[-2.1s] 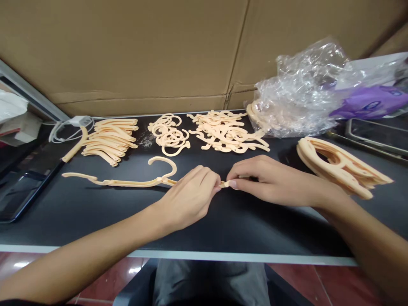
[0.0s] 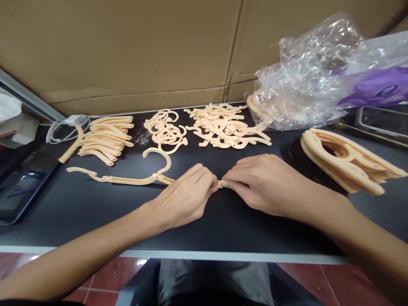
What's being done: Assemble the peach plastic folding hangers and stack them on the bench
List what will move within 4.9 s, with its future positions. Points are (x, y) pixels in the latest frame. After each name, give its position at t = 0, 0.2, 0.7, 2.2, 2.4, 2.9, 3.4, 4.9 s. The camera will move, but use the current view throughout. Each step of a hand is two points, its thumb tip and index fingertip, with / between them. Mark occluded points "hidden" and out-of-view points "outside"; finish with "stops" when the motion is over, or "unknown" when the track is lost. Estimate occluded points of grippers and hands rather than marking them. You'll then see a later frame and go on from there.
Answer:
peach folding hanger: (157, 176) (157, 176) (157, 175) (184, 98) (201, 65) (165, 103) (161, 103) (186, 129)
left hand: (213, 186)/(212, 193) (212, 186)/(213, 193) (212, 186)/(213, 194) (183, 153)/(174, 163) (150, 114)/(161, 133) (156, 121)/(163, 113) (155, 121)/(162, 114) (171, 128)/(174, 134)
right hand: (229, 181)/(230, 190) (230, 181)/(236, 192) (233, 183)/(239, 195) (241, 143)/(238, 143) (247, 136)/(245, 133) (246, 133)/(247, 125) (242, 128)/(234, 125) (232, 146)/(238, 133)

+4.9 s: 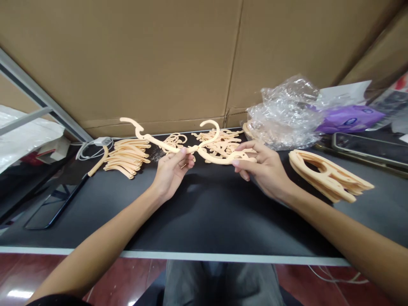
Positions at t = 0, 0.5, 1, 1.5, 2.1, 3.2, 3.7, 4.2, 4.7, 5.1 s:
peach folding hanger: (198, 149) (205, 153) (204, 159) (207, 145) (208, 142) (218, 197) (218, 204) (215, 204) (220, 204) (219, 205)
left hand: (187, 148)/(188, 152) (150, 135)/(168, 138) (155, 139)/(159, 154) (166, 144)/(167, 147) (177, 147)/(176, 146) (210, 175)/(205, 167) (204, 179)/(213, 178) (204, 182)/(210, 179) (208, 183)/(214, 181) (210, 182)/(213, 181)
right hand: (233, 162)/(237, 152) (241, 158)/(244, 149) (242, 157)/(243, 147) (247, 148)/(255, 139) (248, 147)/(257, 137) (225, 180)/(221, 165) (225, 184)/(219, 177) (223, 195)/(216, 199) (230, 179)/(223, 181) (234, 181)/(224, 184)

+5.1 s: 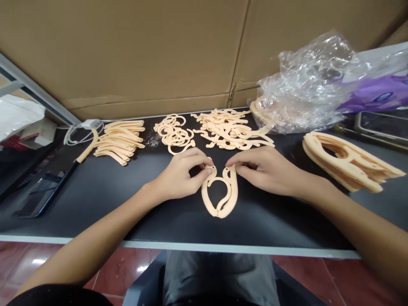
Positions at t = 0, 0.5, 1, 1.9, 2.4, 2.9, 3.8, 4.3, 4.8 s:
peach folding hanger: (220, 194) (216, 185) (214, 176) (336, 142) (345, 152) (343, 153) (356, 152) (359, 153) (364, 154)
stack of folded peach hangers: (349, 162) (349, 162) (349, 162) (349, 162) (349, 162) (349, 162) (353, 165) (354, 164) (358, 166)
left hand: (210, 169)/(214, 169) (213, 169)/(220, 160) (199, 149)/(205, 146) (203, 157)/(205, 153) (207, 160)/(209, 159) (208, 162)/(210, 161) (209, 166)/(211, 154) (209, 169)/(212, 155) (210, 171)/(213, 157)
right hand: (238, 168)/(225, 171) (240, 185)/(214, 161) (230, 185)/(218, 162) (333, 163)/(356, 149) (355, 170)/(369, 157) (338, 173)/(355, 158) (343, 171)/(371, 153) (337, 175)/(378, 150) (347, 171)/(375, 154)

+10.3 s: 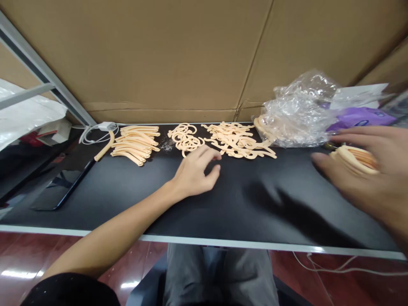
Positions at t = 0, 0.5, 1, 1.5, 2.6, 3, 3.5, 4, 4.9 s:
peach hanger hook: (186, 154) (196, 159) (198, 158) (208, 157) (209, 160) (213, 157) (242, 155) (222, 145) (216, 145)
peach hanger arm piece: hidden hidden hidden (130, 154) (190, 174) (212, 181) (216, 183) (212, 182) hidden
left hand: (215, 165)/(218, 162) (191, 152)/(191, 148) (199, 149)/(197, 151) (219, 162)/(215, 165) unknown
right hand: (312, 156)/(326, 142) (229, 155)/(225, 154) (233, 152)/(228, 154) (228, 162)/(221, 164) (226, 158)/(234, 171) (237, 145)/(232, 157) (244, 143)/(241, 158) (221, 179)/(213, 170) unknown

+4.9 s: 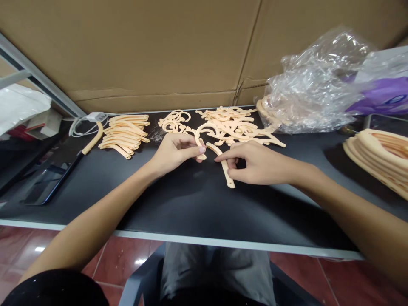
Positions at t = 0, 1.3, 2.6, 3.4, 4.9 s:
peach hanger hook: (201, 135) (199, 135) (198, 131) (189, 124) (195, 128)
peach hanger arm piece: hidden (224, 158) (240, 168) (229, 143) (235, 149)
left hand: (211, 152)/(205, 154) (209, 156)/(207, 149) (210, 154)/(208, 148) (206, 144)/(200, 139) (208, 150)/(206, 145)

